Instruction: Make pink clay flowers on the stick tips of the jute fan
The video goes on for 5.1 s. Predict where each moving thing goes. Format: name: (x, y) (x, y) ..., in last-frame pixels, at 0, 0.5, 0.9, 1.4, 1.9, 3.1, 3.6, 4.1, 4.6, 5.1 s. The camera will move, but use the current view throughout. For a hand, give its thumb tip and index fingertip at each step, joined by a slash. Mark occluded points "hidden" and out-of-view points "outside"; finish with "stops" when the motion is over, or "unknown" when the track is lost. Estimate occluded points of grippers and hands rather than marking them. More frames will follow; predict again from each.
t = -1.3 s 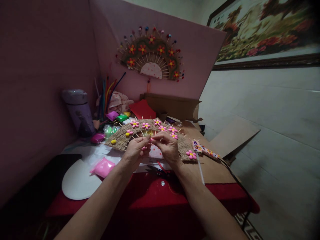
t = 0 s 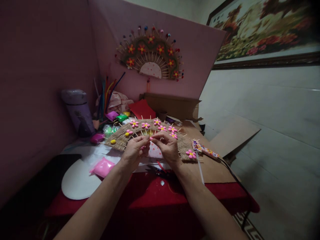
small pink clay petal: (150, 139) (149, 129) hidden hidden hidden hidden hidden (124, 133) stops
left hand: (152, 136)/(150, 141) (152, 128)/(148, 132) (129, 127)/(124, 128) (125, 131)/(121, 128) (125, 131)/(123, 130) (120, 128)/(118, 129) unknown
right hand: (152, 139)/(152, 139) (157, 135)/(155, 135) (149, 143)/(147, 144) (149, 145)/(146, 146) stops

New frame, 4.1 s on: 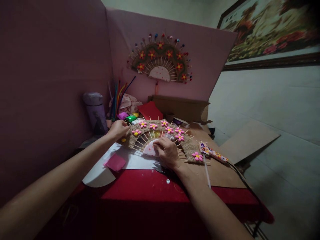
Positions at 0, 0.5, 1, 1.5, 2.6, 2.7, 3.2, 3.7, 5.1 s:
left hand: (130, 127)/(129, 127) (131, 135)/(133, 135) (132, 138)/(134, 133) (131, 138)/(135, 132) (142, 128)/(143, 131) (151, 125)/(152, 131) (162, 123)/(164, 130) (163, 134)/(161, 137) (155, 133)/(153, 134)
right hand: (155, 145)/(152, 145) (154, 145)/(152, 146) (155, 145)/(152, 146) (154, 145)/(152, 146) (156, 143)/(154, 142) (157, 142)/(155, 139) (163, 136)/(161, 136) (162, 137)/(160, 135) (164, 135)/(164, 135)

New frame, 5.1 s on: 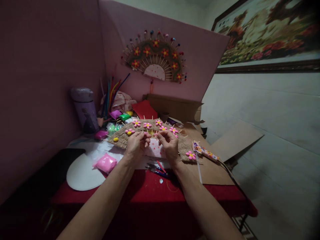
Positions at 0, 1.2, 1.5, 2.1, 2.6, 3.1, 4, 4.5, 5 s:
left hand: (148, 133)/(146, 134) (156, 135)/(155, 140) (156, 134)/(155, 140) (155, 135)/(154, 139) (156, 135)/(154, 139) (157, 135)/(154, 141) (156, 135)/(154, 139) stops

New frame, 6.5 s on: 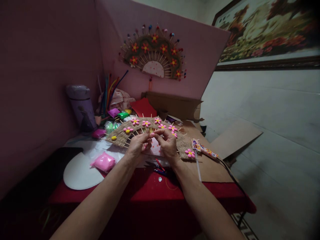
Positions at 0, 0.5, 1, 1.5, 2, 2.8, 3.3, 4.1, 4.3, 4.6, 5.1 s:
small pink clay petal: (153, 135) (153, 135) (153, 134) (153, 133) (154, 133) (124, 132) (124, 132) (124, 133) (124, 133) hidden hidden
left hand: (154, 131)/(153, 136) (154, 132)/(153, 137) (155, 134)/(153, 135) (155, 133)/(153, 134) (156, 134)/(154, 133) (126, 131)/(124, 132) (121, 134)/(120, 133) (122, 134)/(123, 135) (120, 136)/(122, 136) (125, 136)/(123, 140) (124, 138)/(123, 140)

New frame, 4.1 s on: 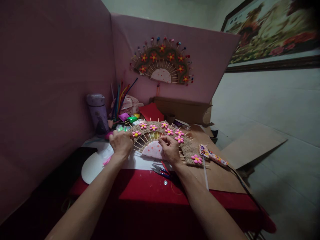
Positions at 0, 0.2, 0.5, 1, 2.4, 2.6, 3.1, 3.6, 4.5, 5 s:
pink clay packet: (107, 161) (107, 161) (107, 161) (107, 161) (107, 161) (107, 161) (123, 159) (160, 135) (154, 139) (153, 141)
left hand: (131, 137)/(132, 138) (129, 139)/(130, 139) (134, 139)/(132, 142) (133, 141)/(132, 142) (141, 145)/(144, 144) (121, 147)/(123, 148) (124, 158)/(127, 155) (158, 141)/(163, 128) (108, 178)/(119, 170) (113, 177)/(110, 177)
right hand: (159, 139)/(158, 141) (159, 139)/(158, 141) (159, 138)/(158, 141) (159, 139)/(158, 142) (160, 139)/(159, 141) (160, 139)/(159, 141) (159, 139)/(158, 141) (167, 133)/(164, 136) (167, 135)/(169, 142) (166, 136)/(167, 142)

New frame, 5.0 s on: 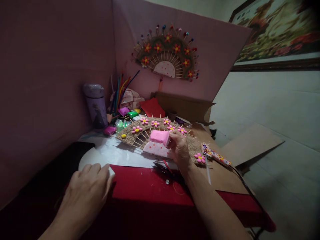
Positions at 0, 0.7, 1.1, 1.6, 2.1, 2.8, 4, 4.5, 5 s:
pink clay packet: (159, 137) (160, 138) (163, 138) (156, 135) (153, 136) (156, 130) (150, 136) (151, 137) (153, 137)
white semicircular paper: (91, 159) (111, 128) (122, 112) stops
left hand: (112, 175)/(108, 175) (116, 115)/(116, 117) (164, 147)/(165, 132) (157, 142)/(157, 136) (154, 142)/(156, 134) (156, 140)/(158, 133) (155, 142)/(152, 139) stops
right hand: (170, 133)/(171, 139) (169, 134)/(170, 140) (167, 135)/(169, 139) (163, 135)/(162, 139) (161, 137)/(161, 141) (165, 135)/(165, 137) (158, 139)/(156, 144) stops

